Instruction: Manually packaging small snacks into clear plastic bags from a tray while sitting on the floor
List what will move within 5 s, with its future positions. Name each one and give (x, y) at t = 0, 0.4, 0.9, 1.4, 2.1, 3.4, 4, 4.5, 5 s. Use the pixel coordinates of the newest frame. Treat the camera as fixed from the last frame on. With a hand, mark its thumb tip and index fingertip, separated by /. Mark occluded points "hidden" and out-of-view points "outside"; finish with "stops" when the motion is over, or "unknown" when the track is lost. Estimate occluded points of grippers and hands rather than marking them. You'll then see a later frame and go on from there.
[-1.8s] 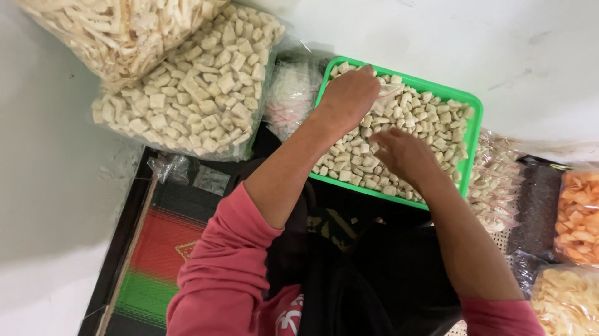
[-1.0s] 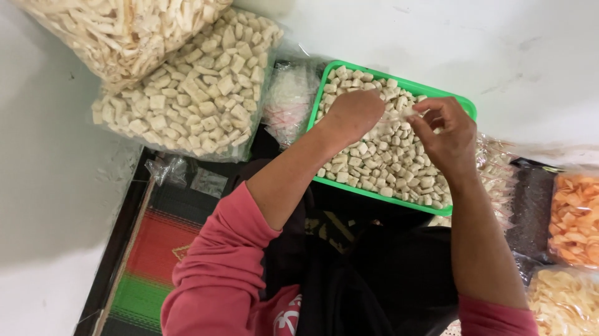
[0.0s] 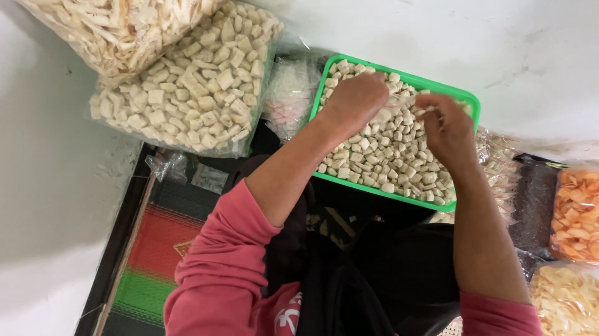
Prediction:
small clear plastic zip bag: (388, 108) (386, 109) (385, 110) (384, 110) (386, 125) (385, 106) (396, 119) (387, 148) (385, 187)
left hand: (373, 97)/(375, 98) (368, 97)/(372, 99) (364, 97)/(369, 103) (364, 98)/(369, 104) (377, 108)/(378, 113) (366, 93)/(371, 97) (376, 109)/(376, 112) (382, 133)/(381, 134) (392, 174)/(385, 176)
right hand: (429, 112)/(416, 100) (384, 148)/(383, 139) (388, 153)/(386, 145) (388, 144)/(386, 137) (407, 110)/(402, 105) (388, 121)/(393, 115) (418, 109)/(418, 99) (405, 138)/(408, 127) (408, 186)/(414, 167)

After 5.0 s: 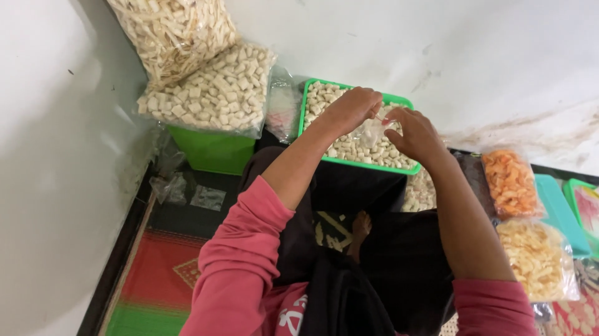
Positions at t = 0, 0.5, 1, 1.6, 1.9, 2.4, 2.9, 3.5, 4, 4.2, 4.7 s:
small clear plastic zip bag: (372, 130) (365, 142) (359, 113) (367, 107) (364, 109) (367, 109) (367, 110) (365, 97) (368, 107) (367, 108) (363, 99)
left hand: (374, 120)/(370, 119) (368, 132)/(369, 129) (352, 109)/(352, 106) (359, 104)/(358, 101) (354, 104)/(357, 102) (357, 102)/(364, 99) (358, 101)/(365, 99) (351, 91)/(358, 91) (356, 102)/(362, 101) (356, 102)/(362, 102) (350, 94)/(357, 92)
right hand: (385, 133)/(386, 120) (387, 142)/(372, 138) (398, 125)/(393, 119) (386, 142)/(385, 134) (381, 121)/(381, 113) (380, 95)/(372, 87) (377, 95)/(370, 94) (368, 134)/(363, 128) (384, 102)/(382, 97) (376, 102)/(374, 98) (367, 131)/(362, 125)

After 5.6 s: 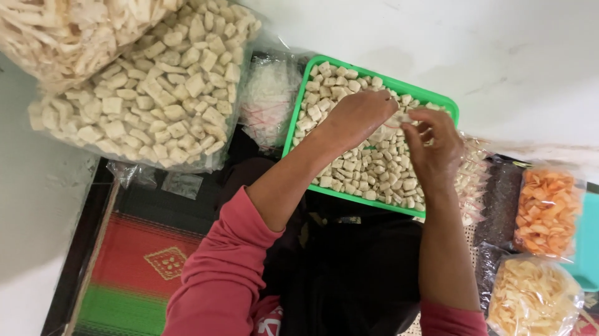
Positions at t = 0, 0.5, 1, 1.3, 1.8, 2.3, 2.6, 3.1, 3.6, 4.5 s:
left hand: (374, 113)/(382, 115) (378, 116)/(387, 116) (371, 104)/(381, 105) (371, 104)/(381, 106) (376, 111)/(387, 114) (375, 109)/(386, 113) (375, 109)/(386, 110) (374, 109)/(385, 110) (373, 111)/(384, 111) (380, 121)/(392, 123)
right hand: (403, 122)/(413, 116) (410, 124)/(398, 130) (390, 162)/(390, 153) (381, 157)/(381, 148) (410, 121)/(414, 117) (430, 115)/(424, 111) (409, 163)/(406, 153) (397, 169)/(395, 158) (396, 160)/(396, 152) (406, 129)/(409, 123)

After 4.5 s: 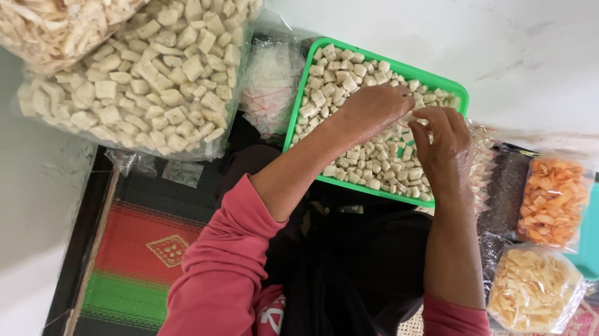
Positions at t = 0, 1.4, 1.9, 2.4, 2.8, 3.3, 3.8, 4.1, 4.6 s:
small clear plastic zip bag: (397, 128) (399, 113) (396, 124) (399, 113) (400, 110) (400, 110) (403, 121) (400, 123) (399, 112)
left hand: (385, 109)/(398, 111) (381, 97)/(394, 101) (389, 109)/(397, 111) (379, 99)/(392, 101) (379, 96)/(390, 98) (380, 96)/(390, 99) (385, 104)/(396, 108) (385, 107)/(398, 109) (380, 103)/(389, 102)
right hand: (413, 118)/(417, 112) (435, 109)/(428, 99) (418, 113)/(407, 110) (432, 118)/(422, 116) (407, 146)/(401, 141) (396, 146)/(396, 139) (426, 113)/(433, 110) (430, 107)/(418, 106) (413, 134)/(411, 133)

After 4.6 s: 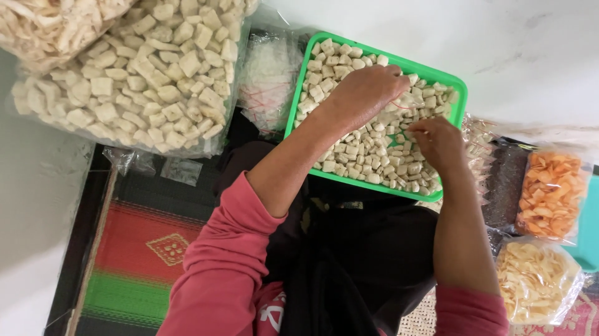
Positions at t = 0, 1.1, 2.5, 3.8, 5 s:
small clear plastic zip bag: (399, 107) (399, 116) (391, 128) stops
left hand: (379, 99)/(388, 98) (386, 96)/(398, 99) (390, 115)/(397, 114) (401, 119)/(419, 111) (387, 114)/(391, 118)
right hand: (412, 130)/(410, 129) (434, 107)/(430, 96) (404, 135)/(409, 120) (414, 122)/(413, 120) (416, 119)/(404, 120)

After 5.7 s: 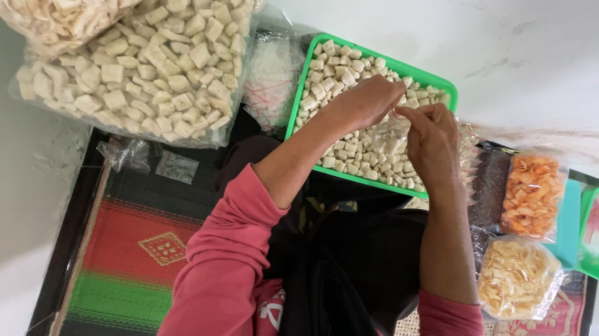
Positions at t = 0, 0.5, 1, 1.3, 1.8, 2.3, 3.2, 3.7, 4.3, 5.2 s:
small clear plastic zip bag: (389, 133) (384, 129) (390, 125) (391, 128) (423, 138) (468, 194) hidden hidden hidden hidden
left hand: (386, 111)/(388, 114) (387, 105)/(389, 109) (392, 110)/(396, 107) (395, 121)/(394, 114) (410, 121)/(400, 115) (418, 96)/(419, 88) (410, 62)/(419, 36) (434, 84)/(463, 74) (455, 89)/(499, 78) (433, 113)/(481, 87)
right hand: (414, 120)/(399, 115) (411, 123)/(401, 121) (407, 119)/(403, 116) (404, 119)/(408, 116) (447, 136)/(446, 132) (477, 188)/(477, 187) (480, 173)/(475, 164) (418, 82)/(409, 74) (275, 131)/(268, 96) (269, 116)/(271, 97)

